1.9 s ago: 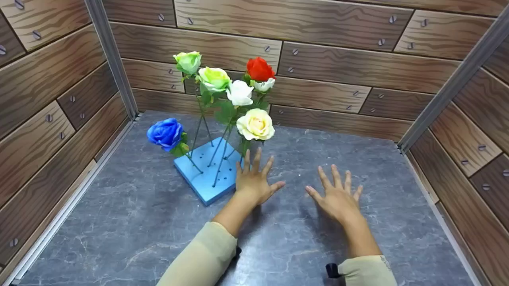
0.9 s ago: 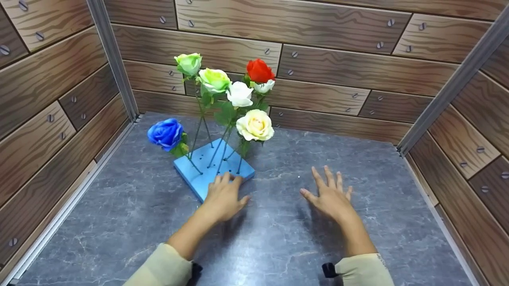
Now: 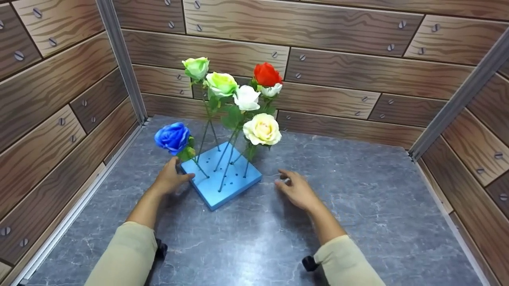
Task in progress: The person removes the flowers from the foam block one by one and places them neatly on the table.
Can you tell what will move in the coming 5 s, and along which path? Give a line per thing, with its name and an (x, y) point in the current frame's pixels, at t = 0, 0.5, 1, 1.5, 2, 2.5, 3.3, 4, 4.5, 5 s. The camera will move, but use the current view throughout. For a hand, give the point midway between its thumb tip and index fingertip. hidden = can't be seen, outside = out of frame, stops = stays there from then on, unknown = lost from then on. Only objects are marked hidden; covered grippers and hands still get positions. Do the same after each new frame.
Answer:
small white rose: (270, 91) (270, 91) (270, 91) (271, 91) (284, 91) (284, 91) (296, 82) (295, 82) (295, 86) (295, 91)
right hand: (284, 179) (267, 175) (262, 169) (253, 169) (253, 169) (256, 164) (263, 158) (267, 161) (272, 166) (277, 170)

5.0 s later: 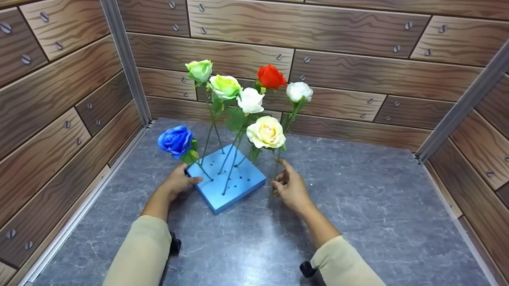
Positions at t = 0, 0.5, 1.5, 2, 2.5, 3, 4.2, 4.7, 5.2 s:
small white rose: (299, 93) (298, 101) (286, 121) (285, 138) (281, 149) stops
right hand: (281, 173) (285, 179) (284, 193) (283, 200) (282, 203) (280, 206) (278, 206) (276, 200) (256, 197)

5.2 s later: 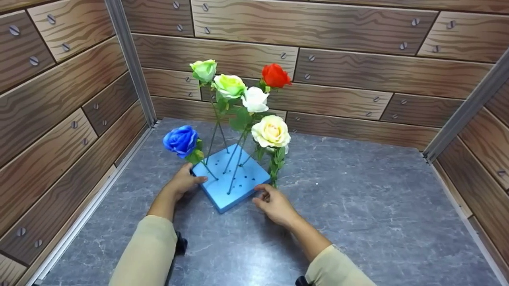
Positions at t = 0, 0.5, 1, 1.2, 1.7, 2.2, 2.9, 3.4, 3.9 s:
large white rose: (254, 100) (254, 100) (254, 100) (254, 100) (256, 102) (255, 112) (232, 120) (242, 103) (232, 95)
right hand: (261, 197) (247, 186) (242, 183) (241, 183) (241, 183) (238, 185) (236, 185) (238, 182) (240, 185)

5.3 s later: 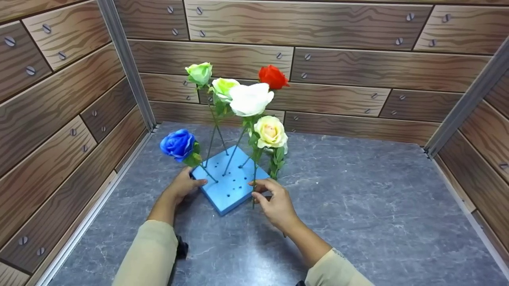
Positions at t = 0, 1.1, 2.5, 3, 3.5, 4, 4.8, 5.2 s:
large white rose: (251, 99) (276, 91) (325, 101) (314, 114) (310, 125) (308, 135) (297, 146) (296, 147)
right hand: (258, 191) (274, 191) (307, 196) (312, 199) (314, 208) stops

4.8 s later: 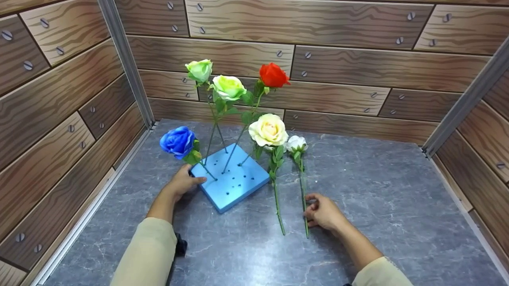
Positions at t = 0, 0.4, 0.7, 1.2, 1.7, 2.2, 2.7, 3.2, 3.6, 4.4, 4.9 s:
blue rose: (178, 142) (178, 142) (178, 142) (178, 142) (178, 142) (178, 142) (178, 142) (184, 152) (192, 152) (201, 159) (207, 144)
right hand: (312, 209) (311, 209) (310, 208) (304, 196) (267, 190) (235, 184) (220, 180) stops

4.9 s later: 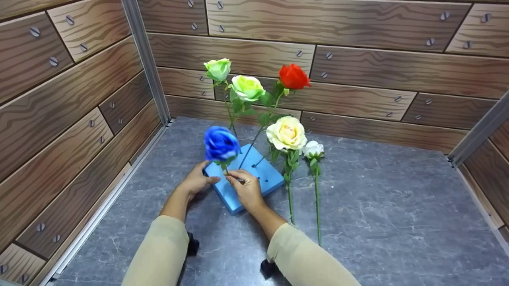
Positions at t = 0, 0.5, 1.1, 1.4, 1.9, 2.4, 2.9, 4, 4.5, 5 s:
blue rose: (222, 144) (225, 128) (243, 116) (248, 112) (252, 113) (253, 125) (268, 128) (318, 139) (337, 134) (344, 132)
right hand: (234, 177) (237, 174) (245, 177) (249, 179) (256, 183) (263, 188) (272, 189) (304, 199) (319, 199) (334, 204)

